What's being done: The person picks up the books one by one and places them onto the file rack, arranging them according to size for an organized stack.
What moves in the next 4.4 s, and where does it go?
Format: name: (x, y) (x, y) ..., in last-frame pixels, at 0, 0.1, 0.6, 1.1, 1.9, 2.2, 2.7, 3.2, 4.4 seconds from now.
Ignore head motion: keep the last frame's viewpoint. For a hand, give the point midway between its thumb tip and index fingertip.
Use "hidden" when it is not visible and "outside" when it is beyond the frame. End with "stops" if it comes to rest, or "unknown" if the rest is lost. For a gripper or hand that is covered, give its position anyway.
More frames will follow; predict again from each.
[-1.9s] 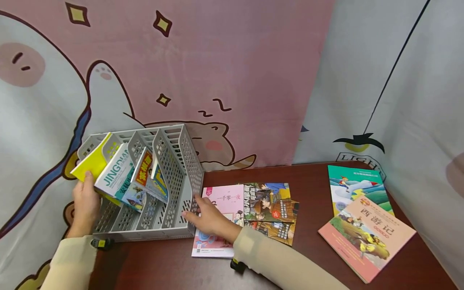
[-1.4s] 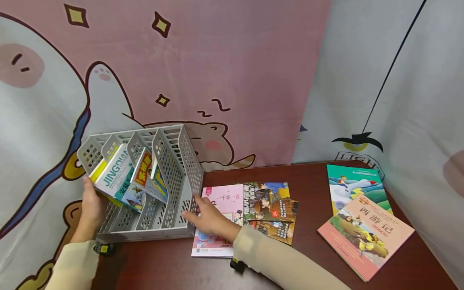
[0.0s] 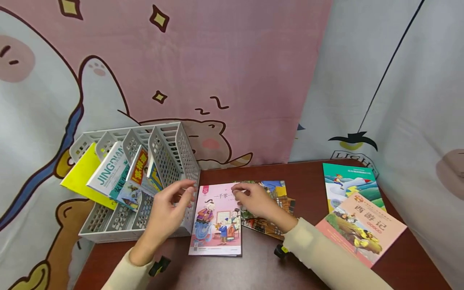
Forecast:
green Sherlock Holmes book with red badge: (270, 196) (270, 196) (270, 196) (264, 201) (262, 198) (265, 195) (278, 187) (258, 192) (249, 213)
left hand: (196, 186) (206, 188) (228, 198) (241, 203) (243, 205) (243, 205) (242, 192) (236, 180) (235, 180)
right hand: (234, 192) (239, 190) (267, 183) (286, 187) (281, 185) (290, 178) (306, 171) (289, 175) (263, 197)

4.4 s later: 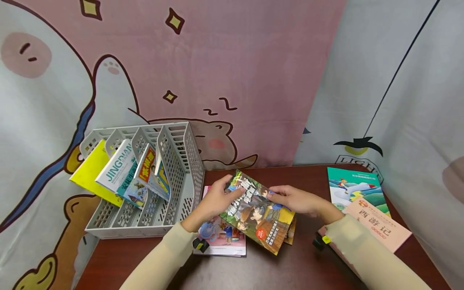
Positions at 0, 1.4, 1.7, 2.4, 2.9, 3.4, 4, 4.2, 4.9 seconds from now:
green Sherlock Holmes book with red badge: (257, 212) (250, 182) (244, 188) (243, 193) (234, 190) (203, 181) (172, 178) (155, 173) (152, 166)
left hand: (241, 181) (232, 160) (234, 159) (240, 169) (229, 170) (196, 160) (159, 156) (138, 152) (138, 151)
right hand: (268, 198) (269, 184) (265, 189) (263, 191) (257, 196) (248, 204) (233, 206) (221, 206) (193, 210)

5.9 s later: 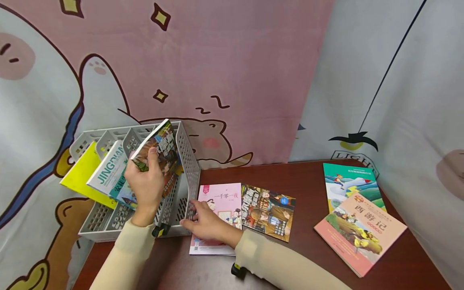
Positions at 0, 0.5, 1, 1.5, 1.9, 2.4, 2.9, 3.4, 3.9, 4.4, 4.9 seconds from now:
green Sherlock Holmes book with red badge: (160, 158) (171, 159) (177, 164) (179, 167) (178, 167) (173, 169) stops
left hand: (153, 146) (174, 156) (180, 153) (186, 159) (184, 158) (194, 165) (214, 175) (230, 181) (231, 194) (224, 206) (223, 208)
right hand: (187, 213) (188, 212) (188, 212) (188, 212) (188, 213) (188, 214) (209, 201) (247, 185) (252, 194) (244, 199) (241, 200)

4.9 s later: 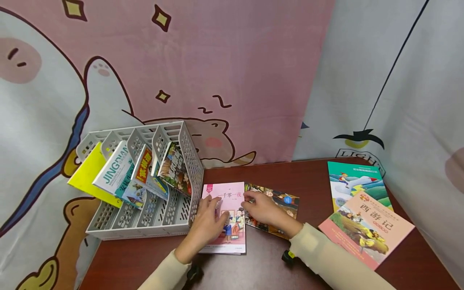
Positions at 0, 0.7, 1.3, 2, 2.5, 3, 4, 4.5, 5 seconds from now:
pink Arabian Nights book: (222, 217) (225, 216) (228, 216) (236, 214) (237, 210) (241, 197) (249, 178) (246, 182) (246, 183)
left hand: (226, 207) (224, 206) (224, 205) (220, 192) (221, 189) (222, 182) (237, 181) (245, 194) (243, 193)
right hand: (244, 199) (245, 198) (249, 197) (257, 195) (259, 193) (256, 193) (267, 178) (265, 181) (265, 182)

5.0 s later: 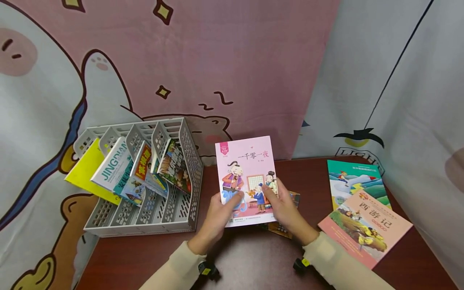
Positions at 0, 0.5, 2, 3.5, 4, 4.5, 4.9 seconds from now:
pink Arabian Nights book: (246, 181) (237, 194) (171, 172) (89, 189) (62, 191) (75, 173) (98, 161)
left hand: (244, 191) (224, 167) (153, 159) (43, 188) (23, 185) (44, 171) (80, 152)
right hand: (265, 180) (258, 190) (229, 208) (192, 208) stops

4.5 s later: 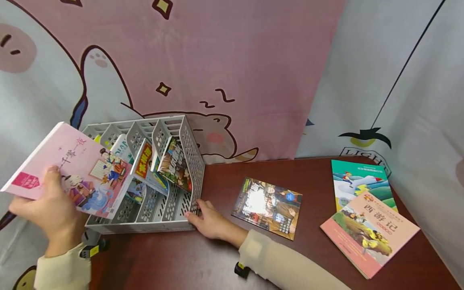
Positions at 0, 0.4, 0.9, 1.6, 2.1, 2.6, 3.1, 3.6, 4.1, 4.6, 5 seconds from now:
pink Arabian Nights book: (74, 172) (97, 160) (108, 155) (122, 158) (125, 166) (120, 168) stops
left hand: (43, 169) (79, 150) (99, 142) (124, 152) (128, 157) (131, 158) (196, 181) (239, 191) (248, 195) stops
right hand: (193, 207) (193, 207) (193, 207) (193, 207) (193, 208) (193, 209) (220, 199) (284, 184) (301, 208) (300, 205) (300, 203)

